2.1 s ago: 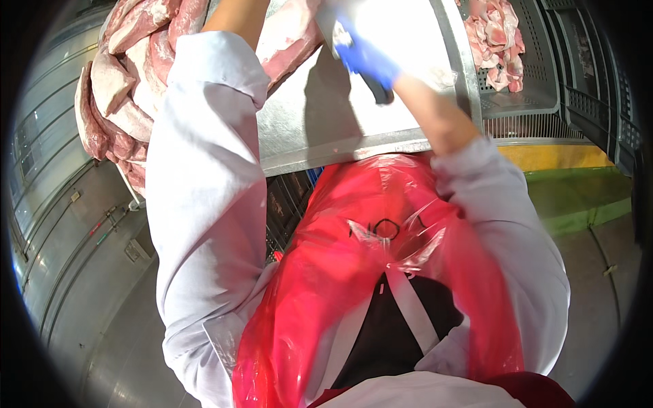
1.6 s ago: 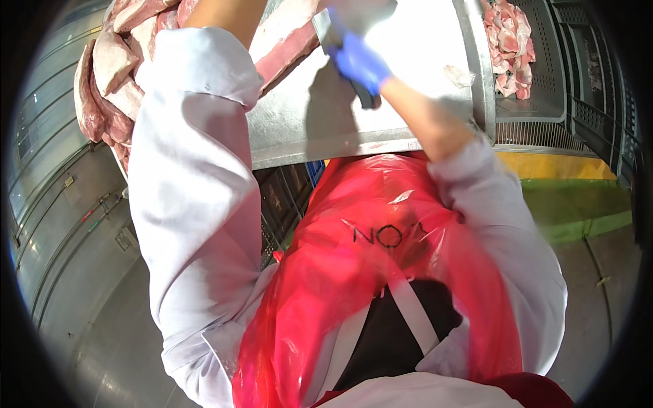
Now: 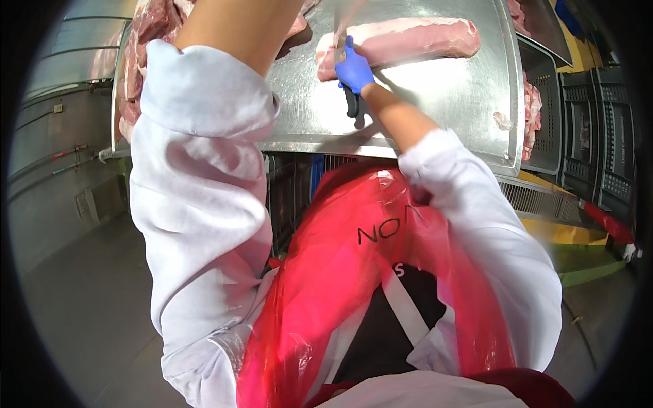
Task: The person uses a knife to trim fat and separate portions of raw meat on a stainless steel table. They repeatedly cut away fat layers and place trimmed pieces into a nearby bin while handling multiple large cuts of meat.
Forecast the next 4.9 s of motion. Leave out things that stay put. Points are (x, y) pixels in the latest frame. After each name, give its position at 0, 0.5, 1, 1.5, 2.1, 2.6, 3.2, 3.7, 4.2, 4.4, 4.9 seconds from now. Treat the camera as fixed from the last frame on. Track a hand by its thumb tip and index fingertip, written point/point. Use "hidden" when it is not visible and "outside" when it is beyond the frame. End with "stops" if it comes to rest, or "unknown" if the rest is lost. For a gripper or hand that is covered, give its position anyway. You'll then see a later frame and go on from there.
large black-handled butcher knife: (342, 56) (334, 93) (364, 124) (410, 113) (443, 102) (472, 71) (584, 61) (465, 38) (474, 128) (506, 122) (467, 60)
long pink pork loin: (398, 43) (398, 43) (398, 43) (398, 43) (398, 43) (398, 43) (404, 43) (397, 92) (398, 95) (399, 93) (392, 92)
long strip of pork fat and meat: hidden hidden (526, 17) (409, 94) (435, 92) (428, 93) (568, 108) hidden hidden hidden hidden
right hand: (339, 64)/(352, 41) (341, 107)/(343, 76) (401, 145)/(374, 116) (436, 130)/(420, 101) (470, 118)/(455, 93) (472, 97)/(480, 66) (581, 83)/(589, 63) (477, 60)/(473, 34) (475, 150)/(483, 120) (502, 144)/(514, 120) (467, 72)/(476, 52)

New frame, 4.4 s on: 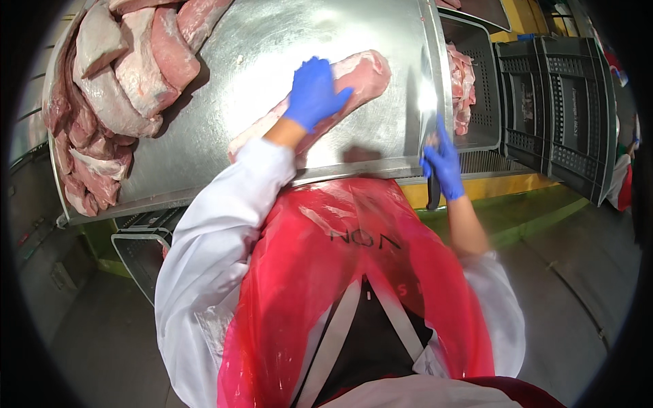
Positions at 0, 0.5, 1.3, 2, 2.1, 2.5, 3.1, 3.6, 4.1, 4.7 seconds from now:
large black-handled butcher knife: (428, 122) (378, 60) (357, 74) (336, 110) (337, 116) (322, 107) (314, 135) (301, 134) (316, 187) (275, 124)
thin strip of pork fat: hidden hidden (327, 43) (324, 59) (324, 61) (314, 74) (293, 84) (276, 105) (221, 117) (192, 143)
left hand: (352, 94)/(327, 74) (354, 53)/(346, 54) (332, 29)/(330, 28) (346, 3)/(348, 10) outside/(348, 5) outside outside outside (103, 40)/(112, 27) (246, 118)/(254, 101)
right hand: (425, 148)/(438, 116) (379, 75)/(388, 48) (355, 80)/(357, 53) (339, 121)/(341, 90) (339, 131)/(341, 98) (325, 113)/(329, 83) (320, 153)/(320, 118) (309, 148)/(307, 114) (337, 209)/(327, 173) (286, 140)/(281, 107)

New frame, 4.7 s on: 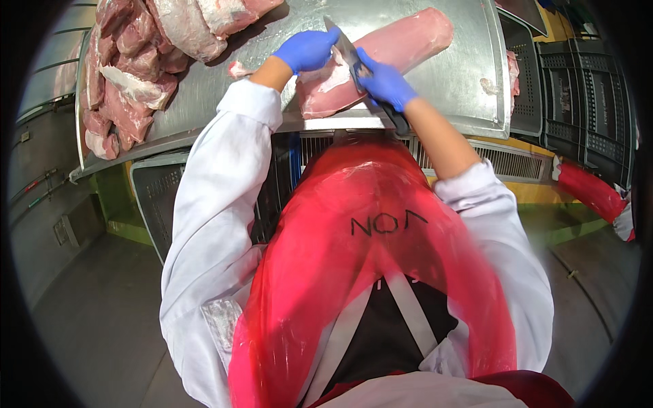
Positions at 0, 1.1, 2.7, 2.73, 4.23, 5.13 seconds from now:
large black-handled butcher knife: (353, 63) (327, 88) (384, 18) (375, 23) (381, 49) (389, 14)
long pink pork loin: (375, 59) (375, 59) (390, 24) stops
thin strip of pork fat: (260, 66) (289, 48) hidden hidden hidden hidden
left hand: (325, 51)/(336, 37) (286, 16)/(287, 13) (351, 93)/(324, 66) (345, 92)/(318, 67) (355, 71)/(353, 69) (168, 204)/(167, 205)
right hand: (364, 79)/(361, 49) (334, 95)/(322, 64) (399, 31)/(389, 5) (396, 37)/(386, 11) (394, 73)/(397, 40) (411, 28)/(399, 9)

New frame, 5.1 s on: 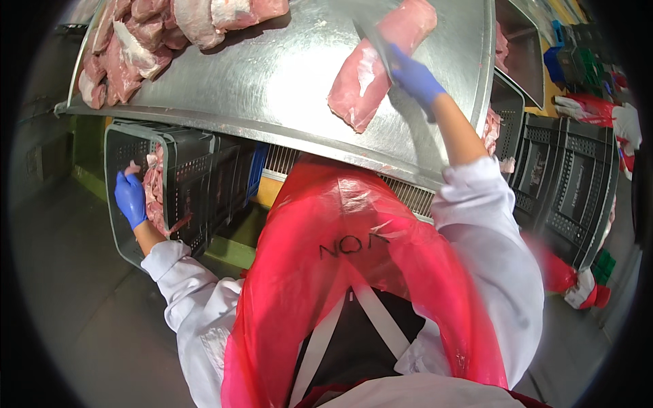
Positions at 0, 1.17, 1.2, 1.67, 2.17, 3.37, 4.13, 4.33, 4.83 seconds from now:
large black-handled butcher knife: (383, 53) (421, 123) (430, 125) (413, 87) (374, 75) (395, 69) (441, 32) (385, 31) (422, 136)
long pink pork loin: (377, 63) (377, 63) (377, 63) (377, 63) (377, 63) (377, 63) (382, 59) (380, 60) (395, 38)
left hand: (132, 168)/(130, 168) (331, 119)/(323, 114) (336, 111)/(328, 106) (355, 63)/(344, 63) (359, 63)/(348, 63) (131, 189)/(129, 187) (370, 83)/(361, 63) (365, 78)/(363, 60) (335, 91)/(332, 81)
right hand: (398, 72)/(395, 51) (442, 140)/(429, 111) (446, 139)/(435, 109) (422, 96)/(427, 68) (388, 91)/(373, 65) (410, 105)/(404, 95) (423, 49)/(427, 46) (408, 53)/(406, 50) (439, 153)/(440, 147)

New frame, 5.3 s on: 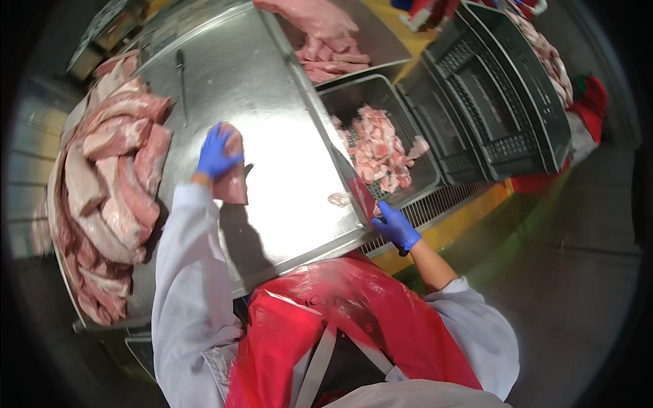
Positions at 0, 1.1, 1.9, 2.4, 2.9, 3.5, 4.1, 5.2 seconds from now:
large black-handled butcher knife: (362, 196) (267, 200) (250, 185) (251, 179) (278, 154) (266, 197) (270, 209) (401, 193)
long pink pork loin: (230, 165) (237, 168) (237, 168) (237, 168) (237, 168) (237, 168) (237, 168) (247, 141)
left hand: (248, 149)/(238, 122) (212, 196)/(203, 194) (255, 179)/(258, 182) (246, 192)/(249, 193) (260, 172)/(259, 174) (254, 176)/(253, 176) (214, 206)/(210, 200) (253, 117)/(255, 119)
right hand: (378, 224)/(378, 211) (291, 225)/(273, 197) (276, 211)/(258, 185) (276, 207)/(261, 181) (287, 180)/(285, 149) (301, 224)/(276, 198) (295, 223)/(275, 199) (397, 227)/(411, 202)

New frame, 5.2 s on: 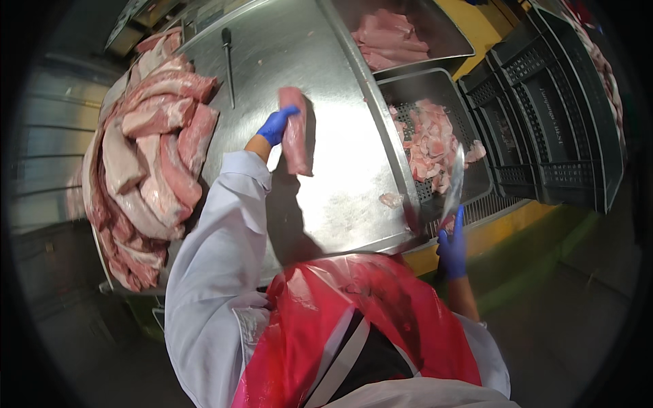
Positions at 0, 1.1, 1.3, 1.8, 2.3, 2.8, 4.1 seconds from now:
large black-handled butcher knife: (452, 199) (404, 184) (367, 192) (297, 135) (347, 159) (340, 209) (362, 180)
long pink pork loin: (295, 131) (378, 23) (378, 23) hidden hidden hidden hidden
black-handled honing steel: (229, 65) (290, 114) (304, 145) (310, 230) (208, 275) (252, 267) hidden
pork loin with white fat cap: (121, 158) (121, 158) (121, 158) (121, 158) (121, 158) (121, 158) (133, 144)
left hand: (302, 104)/(304, 105) (253, 125)/(255, 115) (284, 170)/(280, 167) (311, 251)/(307, 251) (258, 298)/(255, 295) (277, 296)/(267, 292) (139, 134)/(142, 135)
right hand: (443, 233)/(460, 209) (403, 221)/(408, 204) (379, 224)/(383, 191) (310, 161)/(303, 135) (351, 166)/(338, 158) (357, 211)/(360, 212) (368, 202)/(366, 205)

